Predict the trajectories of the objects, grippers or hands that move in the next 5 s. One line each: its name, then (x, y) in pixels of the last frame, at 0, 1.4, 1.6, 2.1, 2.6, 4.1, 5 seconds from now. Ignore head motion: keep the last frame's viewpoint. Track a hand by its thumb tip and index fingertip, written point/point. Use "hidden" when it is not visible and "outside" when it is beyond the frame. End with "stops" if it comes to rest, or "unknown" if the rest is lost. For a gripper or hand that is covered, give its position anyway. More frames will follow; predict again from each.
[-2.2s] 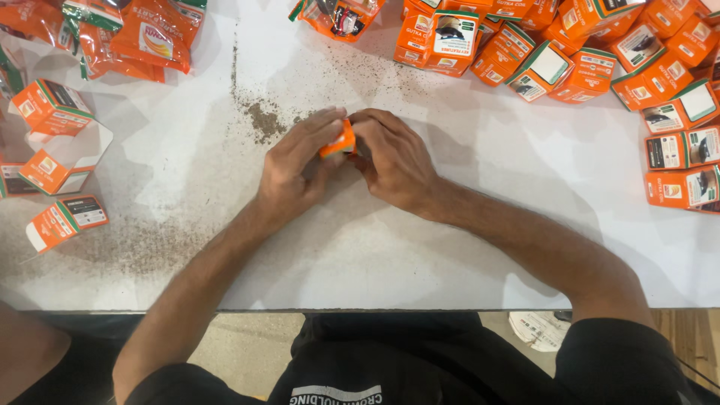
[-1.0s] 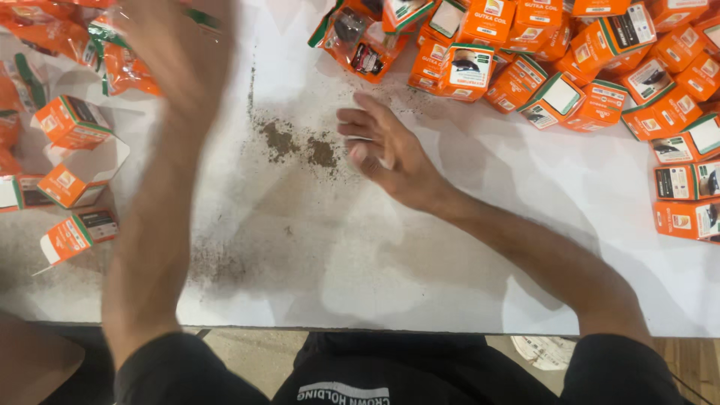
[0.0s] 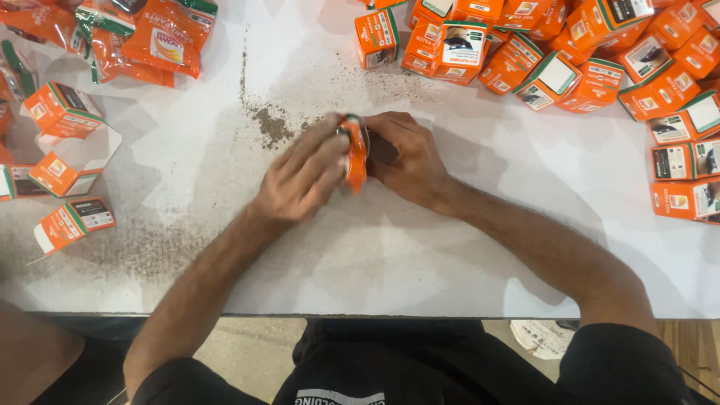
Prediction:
small orange carton: (374, 149) (348, 135) (353, 133) (358, 138) (333, 42) hidden hidden
orange plastic parts packet: hidden hidden hidden hidden hidden outside (324, 70)
left hand: (340, 167)/(333, 169) (343, 130)/(342, 123) (342, 136)/(350, 116) (353, 157)/(351, 142) (363, 65)/(340, 18) outside (336, 87)/(320, 71)
right hand: (356, 164)/(356, 124) (354, 158)/(360, 134) (362, 157)/(367, 136) (362, 160)/(372, 126) (362, 164)/(368, 120) (447, 98)/(519, 17) (385, 176)/(392, 132)

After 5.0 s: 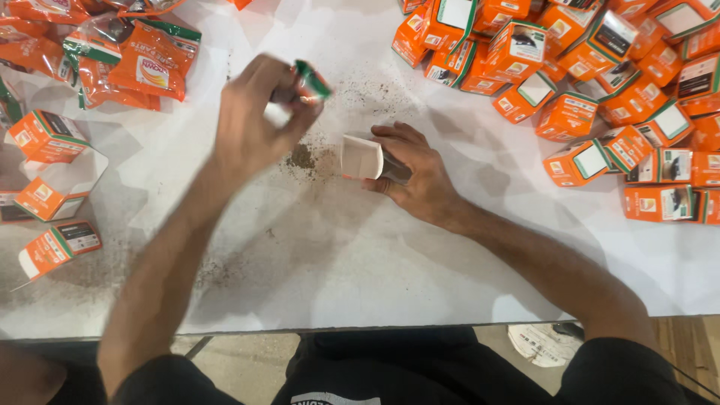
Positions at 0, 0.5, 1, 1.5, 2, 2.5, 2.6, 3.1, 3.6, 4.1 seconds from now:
small orange carton: (366, 159) (351, 159) (339, 157) (339, 163) (350, 163) (378, 70) (366, 51) stops
small orange carton: (46, 136) (46, 136) (46, 136) (46, 136) (46, 136) (46, 136) (32, 128) (314, 140) (335, 163) (328, 157)
orange plastic parts packet: (298, 90) (346, 159) (344, 159) hidden hidden hidden hidden hidden hidden hidden
orange plastic parts packet: (154, 65) (154, 65) (154, 65) (154, 65) (154, 65) (154, 65) (154, 65) (122, 64) (284, 175) (320, 153)
left hand: (311, 105)/(294, 91) (349, 174)/(344, 156) (339, 154)/(333, 149) (337, 159)/(339, 153) (345, 178)/(341, 167) (193, 141)/(158, 102) (63, 149)/outside (186, 57)/(178, 40) (293, 184)/(278, 148) (333, 163)/(323, 158)
right hand: (364, 188)/(368, 146) (359, 189)/(357, 145) (351, 191)/(360, 139) (355, 184)/(346, 160) (363, 182)/(370, 153) (374, 118)/(374, 80) (349, 140)/(347, 94) (317, 164)/(321, 119) (338, 191)/(337, 152) (334, 189)/(331, 149)

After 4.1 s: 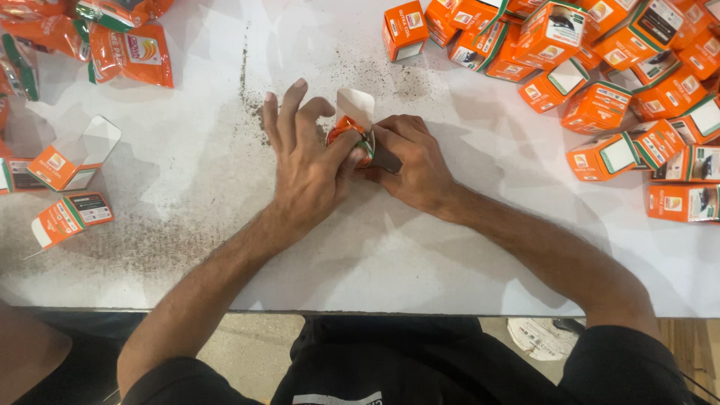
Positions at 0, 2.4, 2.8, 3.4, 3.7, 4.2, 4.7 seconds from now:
small orange carton: hidden (362, 106) (370, 135) (376, 142) (358, 132) stops
orange plastic parts packet: hidden (282, 5) (303, 28) (356, 142) (354, 133) (354, 135) hidden
left hand: (363, 147)/(354, 141) (370, 97)/(364, 71) (316, 19)/(308, 2) (345, 161)/(351, 141) (365, 148)/(363, 139) (354, 127)/(347, 122) (338, 125)/(349, 122)
right hand: (363, 174)/(362, 133) (381, 120)/(379, 74) (362, 161)/(369, 109) (362, 167)/(365, 120) (363, 164)/(367, 119) (363, 159)/(370, 117) (363, 156)/(361, 130)

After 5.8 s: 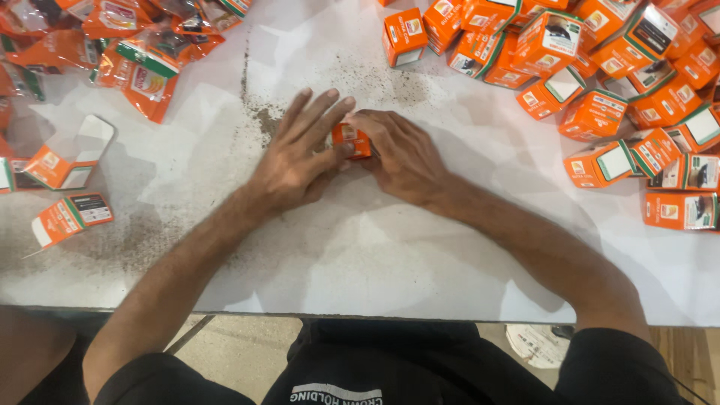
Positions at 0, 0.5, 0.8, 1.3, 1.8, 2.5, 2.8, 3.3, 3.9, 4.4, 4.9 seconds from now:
small orange carton: hidden hidden (365, 120) (345, 149) (346, 149) (336, 144) (335, 145) (339, 149) (349, 153) (343, 152) (349, 160)
orange plastic parts packet: (141, 77) (141, 77) (141, 77) (200, 109) (288, 155) (339, 144) (332, 142) (337, 150) hidden hidden hidden
left hand: (342, 153)/(337, 141) (194, 6)/outside (293, 137)/(283, 97) (210, 111)/(180, 71) (304, 172)/(286, 145) (333, 137)/(320, 111) (329, 140)/(331, 133) (320, 137)/(324, 141) (333, 151)/(338, 133) (336, 170)/(338, 155) (334, 172)/(331, 165)
right hand: (365, 145)/(360, 114) (348, 162)/(354, 111) (352, 157)/(359, 105) (344, 178)/(345, 130) (343, 182)/(342, 134) (349, 179)/(355, 126) (348, 175)/(343, 136) (351, 177)/(348, 153) (358, 178)/(356, 147) (359, 175)/(370, 139) (357, 169)/(345, 136)

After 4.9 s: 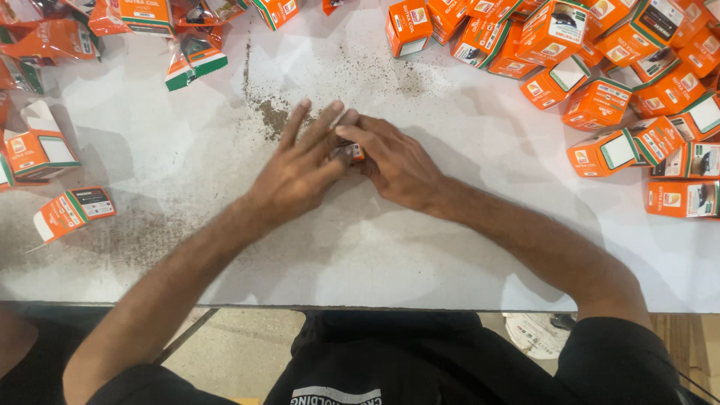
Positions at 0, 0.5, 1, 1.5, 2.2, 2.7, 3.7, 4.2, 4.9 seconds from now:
small orange carton: (276, 11) (301, 45) (347, 123) (361, 136) (355, 134) (347, 130) (352, 140) (353, 140) hidden
orange plastic parts packet: (195, 60) (195, 60) (205, 40) (305, 139) (352, 134) (351, 134) hidden hidden hidden
left hand: (338, 164)/(335, 157) (313, 54)/(293, 20) (218, 70)/(206, 50) (312, 151)/(311, 149) (348, 136)/(346, 128) (344, 124)/(333, 102) (347, 152)/(354, 130) (344, 161)/(343, 147) outside
right hand: (361, 161)/(348, 128) (363, 136)/(386, 68) (349, 154)/(354, 101) (356, 164)/(363, 116) (360, 164)/(365, 112) (359, 162)/(364, 107) (361, 161)/(372, 123) (358, 162)/(361, 115) (361, 133)/(373, 75)

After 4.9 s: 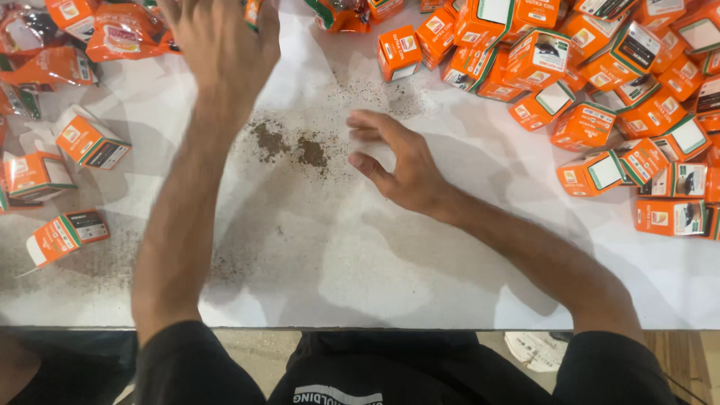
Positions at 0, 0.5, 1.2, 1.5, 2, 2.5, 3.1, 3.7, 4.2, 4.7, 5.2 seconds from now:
small orange carton: (250, 15) (344, 152) (361, 166) (341, 160) (330, 157) (330, 155) (328, 159) (330, 163) (333, 163) (336, 170) (339, 165)
orange plastic parts packet: (206, 40) (212, 39) (344, 160) (345, 164) (333, 167) (335, 156) (330, 155) (331, 160) (332, 164) hidden hidden
left hand: (265, 12)/(251, 1) (216, 43)/(207, 18) (341, 172)/(343, 165) (338, 172)/(335, 161) (322, 142)/(310, 129) (324, 180)/(322, 131) (333, 160)/(326, 144) (319, 189)/(323, 147) (320, 152)/(332, 144) (337, 186)/(335, 161) (338, 179)/(333, 175)
right hand: (355, 155)/(366, 99) (342, 179)/(344, 116) (349, 189)/(347, 145) (348, 191)/(347, 143) (349, 197)/(345, 143) (339, 179)/(340, 131) (348, 193)/(343, 142) (353, 175)/(328, 151) (341, 179)/(340, 145) (347, 181)/(355, 155) (348, 176)/(345, 127)

